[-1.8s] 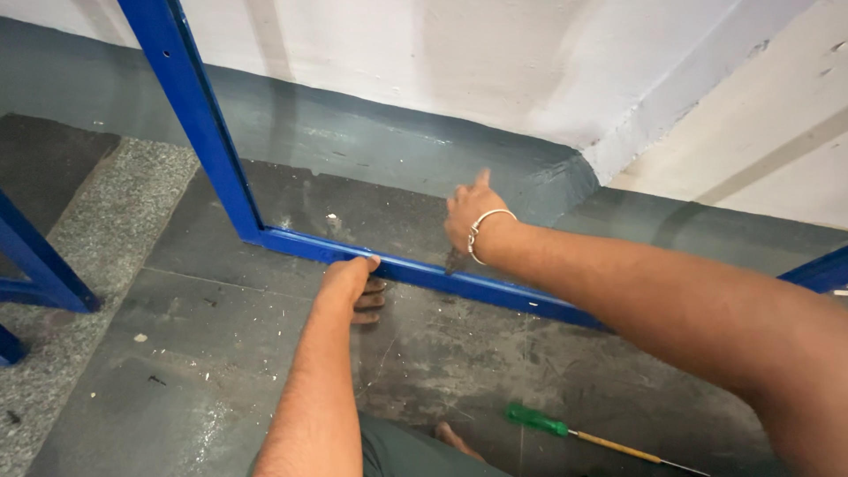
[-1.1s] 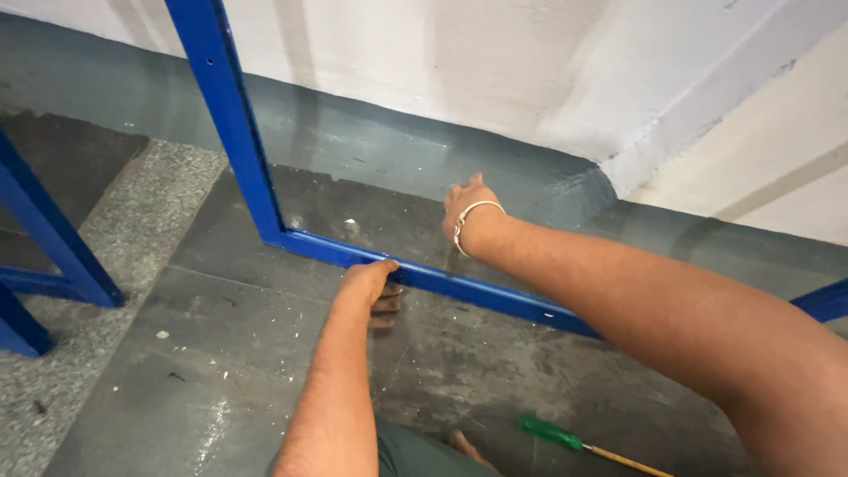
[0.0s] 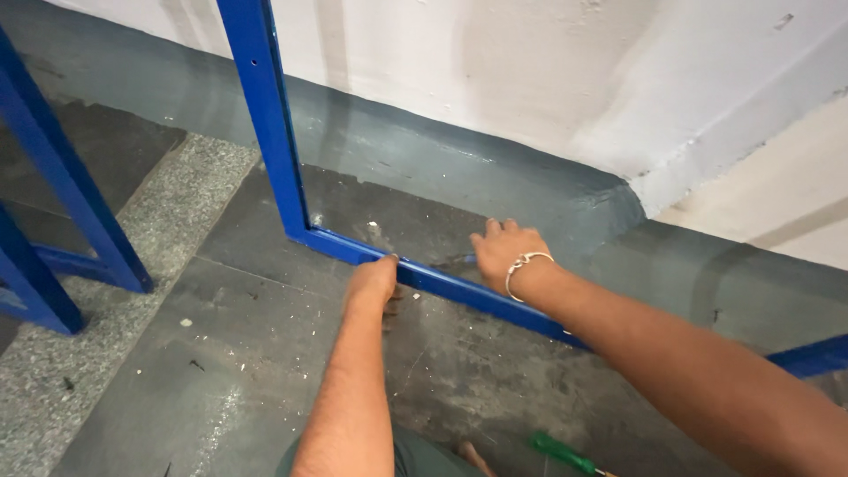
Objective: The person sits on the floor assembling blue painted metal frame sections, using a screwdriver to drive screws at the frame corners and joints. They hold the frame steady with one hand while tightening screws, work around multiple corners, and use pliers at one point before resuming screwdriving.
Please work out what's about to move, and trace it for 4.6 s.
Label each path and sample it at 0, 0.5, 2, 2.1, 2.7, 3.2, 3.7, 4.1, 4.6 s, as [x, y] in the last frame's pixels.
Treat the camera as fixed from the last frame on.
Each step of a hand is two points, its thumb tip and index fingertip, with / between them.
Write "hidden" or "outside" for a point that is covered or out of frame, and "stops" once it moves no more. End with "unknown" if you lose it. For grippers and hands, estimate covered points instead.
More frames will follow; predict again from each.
blue-handled pliers: [469, 260] [458, 270] [431, 290] [433, 285] [429, 273] [431, 269] [435, 267] [442, 258] [449, 281]
left hand: [392, 258]/[390, 276] [385, 249]/[388, 272] [379, 250]/[381, 277] [379, 252]/[381, 279] [376, 252]/[376, 277] [377, 251]/[375, 276] [378, 248]/[380, 274] stops
right hand: [486, 261]/[481, 245] [459, 281]/[466, 278] [442, 289]/[443, 301] [445, 284]/[446, 297] [440, 267]/[447, 276] [438, 263]/[445, 279] [443, 266]/[441, 281] [441, 246]/[439, 276] [449, 273]/[450, 294]

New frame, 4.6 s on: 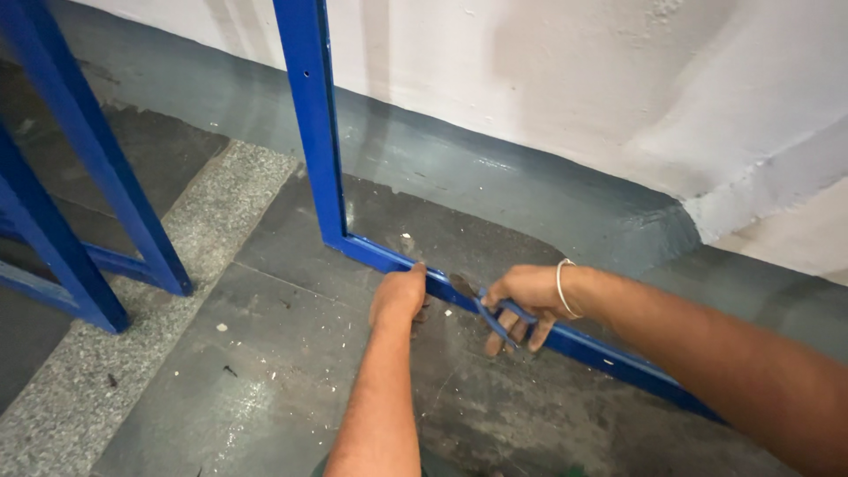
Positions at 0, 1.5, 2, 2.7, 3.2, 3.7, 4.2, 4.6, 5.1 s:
blue metal window frame: [550, 338] [501, 339] [500, 346] [507, 346] [511, 341] [514, 336] [515, 338] [497, 332] [498, 326]
blue-handled pliers: [488, 307] hidden hidden hidden hidden hidden hidden [465, 298] [483, 272]
left hand: [420, 265]/[421, 293] [396, 267]/[408, 299] [395, 268]/[405, 299] [398, 268]/[408, 300] [400, 270]/[410, 301] stops
right hand: [488, 298]/[488, 320] [459, 290]/[469, 255] [451, 286]/[464, 256] [453, 307]/[443, 262] [471, 310]/[465, 274] [468, 299]/[472, 276] [476, 298]/[480, 276] [493, 298]/[471, 262] [473, 288]/[478, 292]

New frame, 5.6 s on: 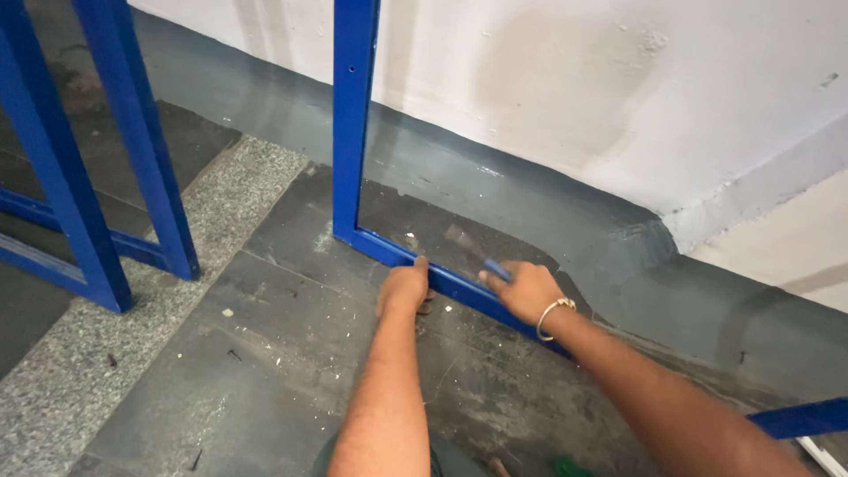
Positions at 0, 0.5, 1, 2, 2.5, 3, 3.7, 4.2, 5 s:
blue metal window frame: [510, 315] [511, 308] [515, 305] [518, 305] [526, 310] [571, 334] [577, 334] [578, 339] [586, 338]
blue-handled pliers: [488, 262] [496, 253] [485, 260] [503, 247] [521, 290] [652, 464] [667, 475] stops
left hand: [422, 257]/[424, 285] [424, 254]/[429, 279] [427, 251]/[431, 273] [430, 251]/[433, 275] [437, 253]/[438, 287] [513, 311]/[493, 284] [546, 313]/[550, 297] [541, 321]/[544, 302] [551, 336]/[561, 296]
right hand: [481, 274]/[493, 272] [501, 261]/[500, 243] [509, 266]/[502, 251] [525, 266]/[518, 246] [550, 310]/[545, 286] outside/[671, 442] [700, 415]/[717, 387] [705, 416]/[724, 387] [742, 424]/[756, 398]

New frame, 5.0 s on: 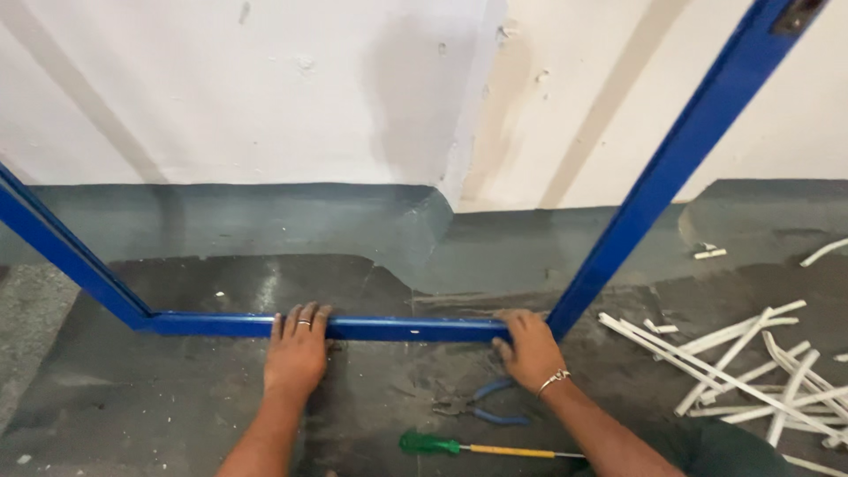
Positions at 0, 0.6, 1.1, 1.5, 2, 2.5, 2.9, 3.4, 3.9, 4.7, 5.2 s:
blue metal window frame: [351, 329] [358, 333] [405, 332] [401, 341] [401, 348] [392, 347] [385, 381] [382, 402] [373, 401] [334, 373] [319, 351]
screwdriver with green handle and yellow shaft: [490, 449] [490, 449] [490, 449] [490, 449] [490, 449] [490, 449] [490, 449] [490, 449] [490, 449] [506, 451] [570, 369]
left hand: [329, 339]/[326, 301] [430, 337]/[412, 316] [458, 337]/[439, 315] [458, 348]/[441, 322] [463, 366]/[441, 328] [560, 389]/[544, 349] [582, 413]/[567, 384] [568, 429]/[559, 402] [566, 429]/[556, 397] [521, 390]/[514, 363] [490, 357]/[480, 334]
right hand: [496, 341]/[497, 316] [535, 350]/[523, 339] [550, 345]/[539, 327] [585, 350]/[579, 341] [646, 300]/[648, 290] [614, 310]/[613, 316] [611, 319]/[606, 324] [607, 338]/[601, 343] [605, 337]/[598, 342] [514, 455]/[519, 433] [613, 379]/[606, 353]

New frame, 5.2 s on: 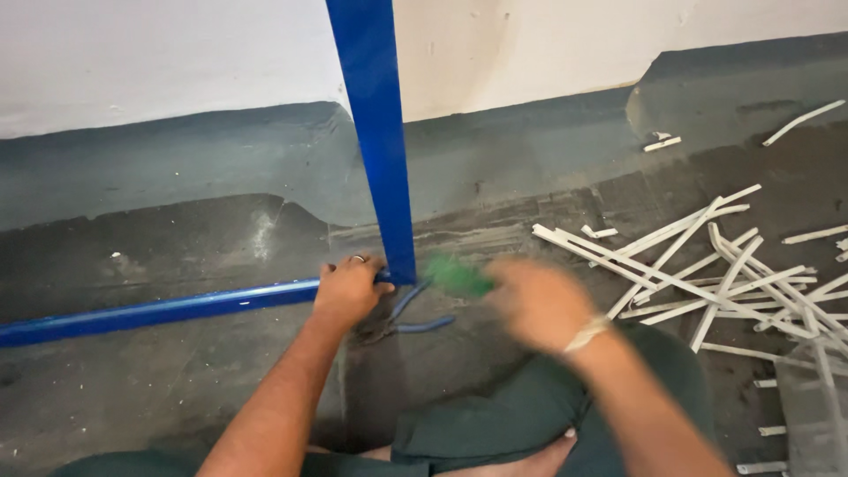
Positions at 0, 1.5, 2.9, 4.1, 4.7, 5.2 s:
blue metal window frame: [179, 309] [237, 282] [218, 269] [216, 273] [207, 276] [205, 280]
screwdriver with green handle and yellow shaft: [510, 285] [517, 259] [515, 254] [514, 265] [514, 253] [516, 260]
left hand: [391, 289]/[382, 265] [408, 280]/[387, 264] [404, 274]/[394, 262] stops
right hand: [498, 301]/[492, 274] [585, 258]/[580, 242] [556, 246]/[574, 234] [549, 250]/[575, 259] [558, 244]/[561, 232] [569, 262]/[561, 249]

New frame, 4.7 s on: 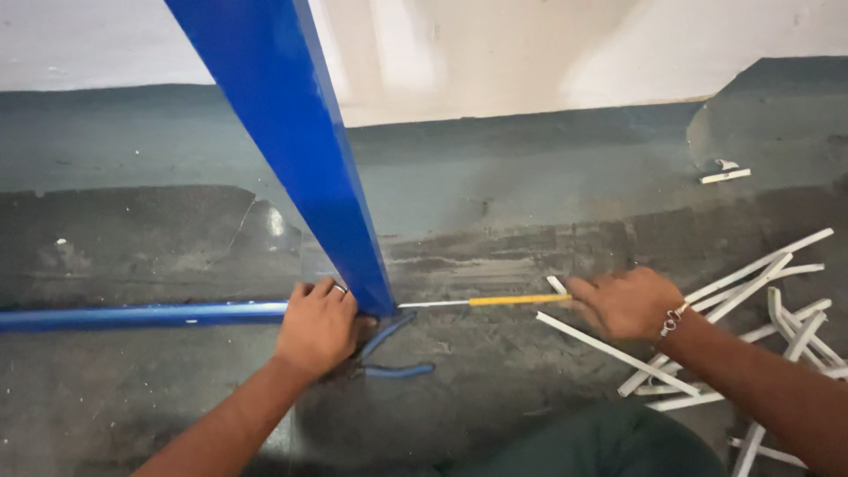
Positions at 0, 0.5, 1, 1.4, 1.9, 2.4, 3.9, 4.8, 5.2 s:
blue metal window frame: [106, 318] [104, 323] [96, 325] [75, 344] [27, 368] [36, 353] [339, 328] [412, 347] [407, 346]
screwdriver with green handle and yellow shaft: [517, 299] [518, 308] [524, 312] [540, 307] [530, 390] [530, 390] [530, 390] [530, 390] [506, 388]
left hand: [369, 321]/[354, 300] [369, 324]/[349, 308] [365, 327]/[348, 308] [365, 334]/[348, 294] [261, 376]/[246, 322] [235, 350]/[212, 321] [43, 339]/outside [180, 380]/[166, 344] [180, 383]/[173, 349]
right hand: [572, 307]/[578, 288] [582, 332]/[575, 310] [552, 320]/[562, 323] [580, 333]/[599, 317] [469, 366]/[484, 330] [322, 345]/[355, 313] [599, 273]/[719, 257] [473, 372]/[495, 333] [479, 446]/[487, 414]

